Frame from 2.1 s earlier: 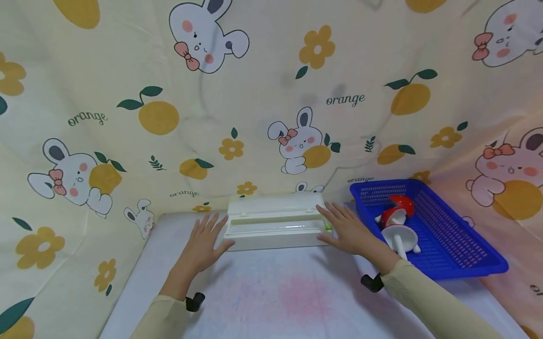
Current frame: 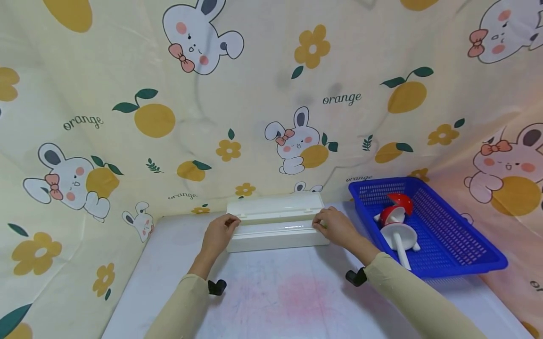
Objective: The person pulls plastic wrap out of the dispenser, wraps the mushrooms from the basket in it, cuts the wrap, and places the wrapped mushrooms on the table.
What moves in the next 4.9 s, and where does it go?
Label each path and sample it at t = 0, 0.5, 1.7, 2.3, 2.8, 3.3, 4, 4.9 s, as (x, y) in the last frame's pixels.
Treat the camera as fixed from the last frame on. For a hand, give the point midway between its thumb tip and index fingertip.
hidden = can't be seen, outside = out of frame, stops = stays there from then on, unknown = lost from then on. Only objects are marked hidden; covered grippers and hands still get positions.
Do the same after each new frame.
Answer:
clear plastic wrap: (277, 226) (277, 225) (276, 215) (275, 212) (276, 210) (275, 205) (273, 197) (273, 195)
left hand: (244, 223) (244, 223) (240, 206) (238, 197) (236, 191) (233, 183) (228, 169) (223, 166)
right hand: (318, 227) (319, 223) (321, 204) (322, 199) (325, 192) (326, 182) (328, 165) (331, 160)

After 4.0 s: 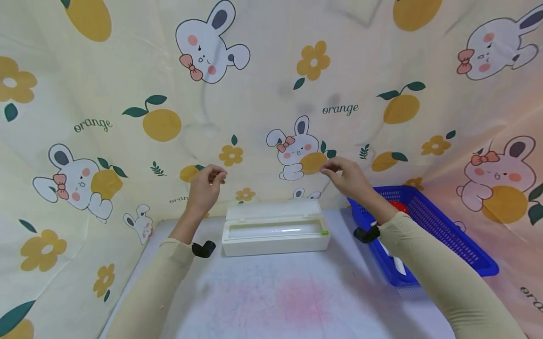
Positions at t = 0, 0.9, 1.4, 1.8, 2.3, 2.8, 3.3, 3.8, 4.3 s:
clear plastic wrap: (274, 201) (274, 199) (274, 207) (275, 219) (274, 238) (273, 254) (281, 274) (282, 281) (281, 282)
left hand: (230, 174) (227, 170) (224, 187) (220, 205) (219, 229) (220, 247) (240, 293) (244, 317) (242, 325)
right hand: (326, 171) (330, 166) (335, 184) (339, 215) (337, 254) (332, 291) (346, 309) (343, 322) (341, 326)

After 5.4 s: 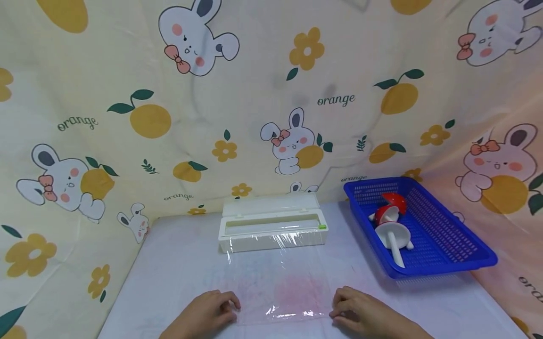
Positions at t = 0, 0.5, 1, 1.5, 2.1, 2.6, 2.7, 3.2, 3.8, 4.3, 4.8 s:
red-capped toy mushroom: (393, 238) (393, 238) (393, 238) (393, 238) (393, 238) (393, 238) (393, 238) (393, 238) (393, 238) (395, 234) (394, 215)
right hand: (337, 323) (337, 321) (338, 314) (354, 270) (387, 234) (398, 238) (399, 240) (399, 250) (401, 253) (406, 245) (405, 229)

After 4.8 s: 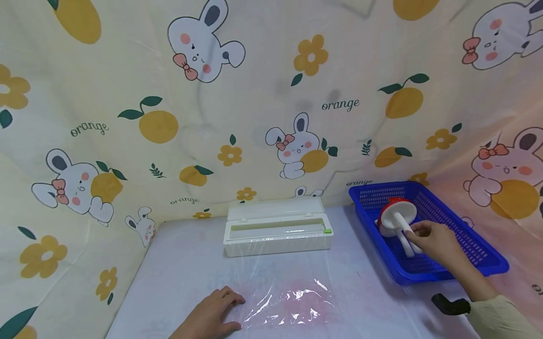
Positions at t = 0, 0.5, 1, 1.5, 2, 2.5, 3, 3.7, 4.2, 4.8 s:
red-capped toy mushroom: (400, 218) (377, 212) (338, 225) (307, 248) (284, 269) (274, 279) (272, 282) (270, 280) stops
left hand: (250, 317) (250, 317) (250, 316) (250, 315) (251, 314) (251, 314) (250, 314) (247, 322) (247, 316) (253, 287)
right hand: (412, 234) (389, 228) (354, 240) (325, 260) (305, 277) (296, 285) (293, 286) (291, 283) (298, 282) (299, 282)

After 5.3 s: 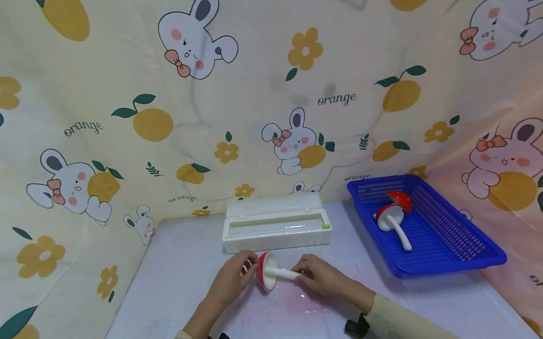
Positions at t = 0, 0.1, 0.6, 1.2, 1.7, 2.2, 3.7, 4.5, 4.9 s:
clear plastic wrap: (287, 281) (287, 280) (291, 279) (292, 276) (289, 260) (286, 254) (286, 252) (288, 242) (288, 236)
red-capped toy mushroom: (272, 272) (272, 272) (275, 267) (277, 265) (277, 264) (275, 259) (276, 256) (276, 247) (275, 236)
left hand: (263, 265) (265, 264) (269, 259) (271, 258) (270, 258) (272, 256) (275, 254) (275, 247) (274, 236)
right hand: (298, 277) (298, 275) (318, 288) (331, 301) (322, 265) (312, 253) (306, 266) (306, 255) (307, 235)

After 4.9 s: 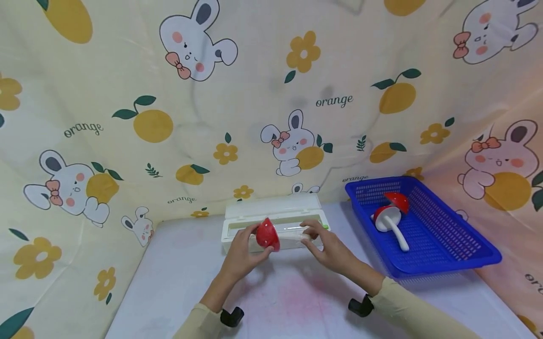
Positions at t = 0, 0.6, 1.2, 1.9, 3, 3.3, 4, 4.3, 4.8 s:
clear plastic wrap: (287, 236) (285, 230) (283, 221) (282, 212) (283, 213) (284, 220) (284, 245) (285, 248) (286, 251)
red-capped toy mushroom: (274, 236) (272, 229) (268, 215) (267, 200) (266, 200) (267, 218) (271, 256) (273, 259) (274, 259)
left hand: (273, 236) (270, 228) (266, 215) (265, 200) (263, 201) (264, 220) (268, 254) stops
right hand: (305, 235) (303, 233) (300, 215) (299, 199) (300, 198) (301, 218) (302, 260) (302, 266) (301, 267)

